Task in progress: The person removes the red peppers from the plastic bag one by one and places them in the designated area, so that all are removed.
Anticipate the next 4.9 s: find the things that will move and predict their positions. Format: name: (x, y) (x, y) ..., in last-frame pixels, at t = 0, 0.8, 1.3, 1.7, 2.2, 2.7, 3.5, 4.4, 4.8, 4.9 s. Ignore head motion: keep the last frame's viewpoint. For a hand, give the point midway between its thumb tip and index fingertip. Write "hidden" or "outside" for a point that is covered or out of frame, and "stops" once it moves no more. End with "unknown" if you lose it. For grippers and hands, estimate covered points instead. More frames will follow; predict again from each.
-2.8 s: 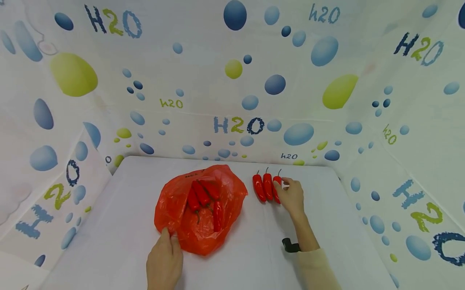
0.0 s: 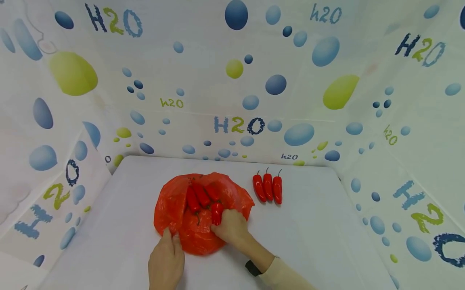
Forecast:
red chili pepper: (217, 214) (211, 216) (209, 214) (210, 210) (217, 202) (237, 193) (262, 187) (281, 184) (286, 186) (287, 187)
right hand: (209, 227) (203, 224) (202, 218) (204, 213) (213, 206) (231, 195) (254, 186) (275, 184) (280, 188) (281, 189)

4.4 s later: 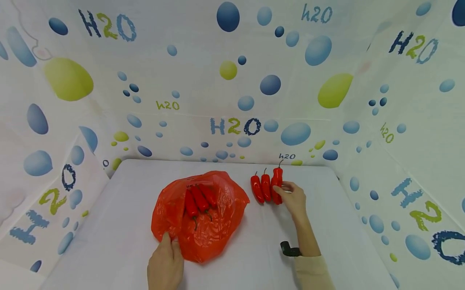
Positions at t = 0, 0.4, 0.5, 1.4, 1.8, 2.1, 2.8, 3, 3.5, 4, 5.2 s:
red chili pepper: (277, 184) (282, 186) (283, 187) stops
right hand: (273, 184) (278, 188) (279, 190) (280, 193) (284, 190) (284, 186) (253, 180) (235, 186) (208, 197) (203, 200) (209, 202)

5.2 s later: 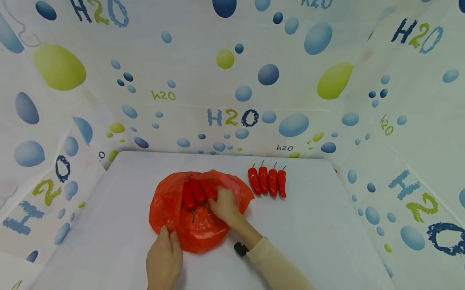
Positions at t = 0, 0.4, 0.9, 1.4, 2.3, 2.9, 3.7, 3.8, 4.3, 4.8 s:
red chili pepper: (208, 189) (207, 189) (208, 191) (209, 191) (219, 190) (233, 190) (264, 189) (266, 190) (276, 193) (281, 198)
right hand: (206, 194) (205, 194) (206, 197) (207, 197) (217, 197) (233, 198) (262, 200) (264, 201) (275, 202) (279, 206)

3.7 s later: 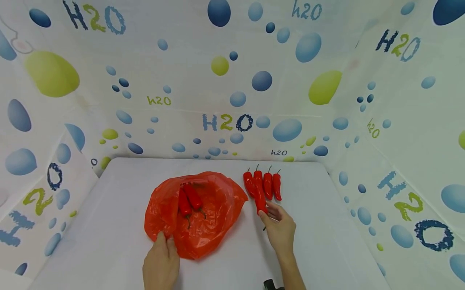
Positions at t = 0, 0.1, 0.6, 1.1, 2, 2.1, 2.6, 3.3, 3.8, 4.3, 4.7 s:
red chili pepper: (259, 196) (262, 197) (272, 199) (277, 204) (280, 210) stops
right hand: (257, 206) (260, 207) (271, 208) (274, 213) (277, 219) (277, 219) (276, 219) (277, 218) (272, 204) (243, 192) (222, 190)

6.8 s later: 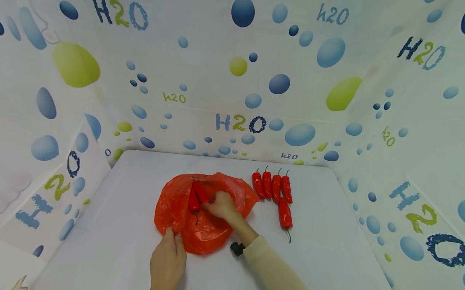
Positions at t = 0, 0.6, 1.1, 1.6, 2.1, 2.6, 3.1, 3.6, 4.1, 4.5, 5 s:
red chili pepper: (201, 193) (205, 192) (207, 192) (208, 194) (212, 196) (221, 193) (234, 191) (248, 191) (261, 195) (268, 199) (272, 207)
right hand: (200, 204) (205, 200) (207, 200) (208, 203) (212, 206) (219, 204) (231, 202) (242, 202) (254, 205) (260, 210) (266, 217)

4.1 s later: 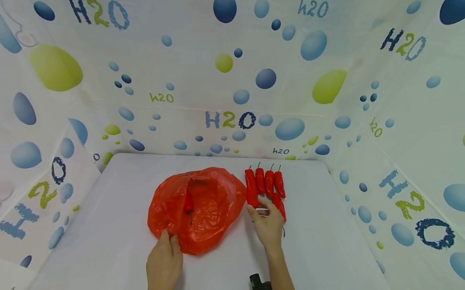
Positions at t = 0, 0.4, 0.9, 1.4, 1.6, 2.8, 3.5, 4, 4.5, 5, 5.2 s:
red chili pepper: (252, 191) (259, 195) (264, 202) (269, 209) (271, 210) (276, 212) (272, 210) stops
right hand: (247, 202) (254, 207) (260, 214) (265, 220) (266, 221) (275, 220) (262, 206) (222, 196) (199, 201) (189, 204) (186, 205)

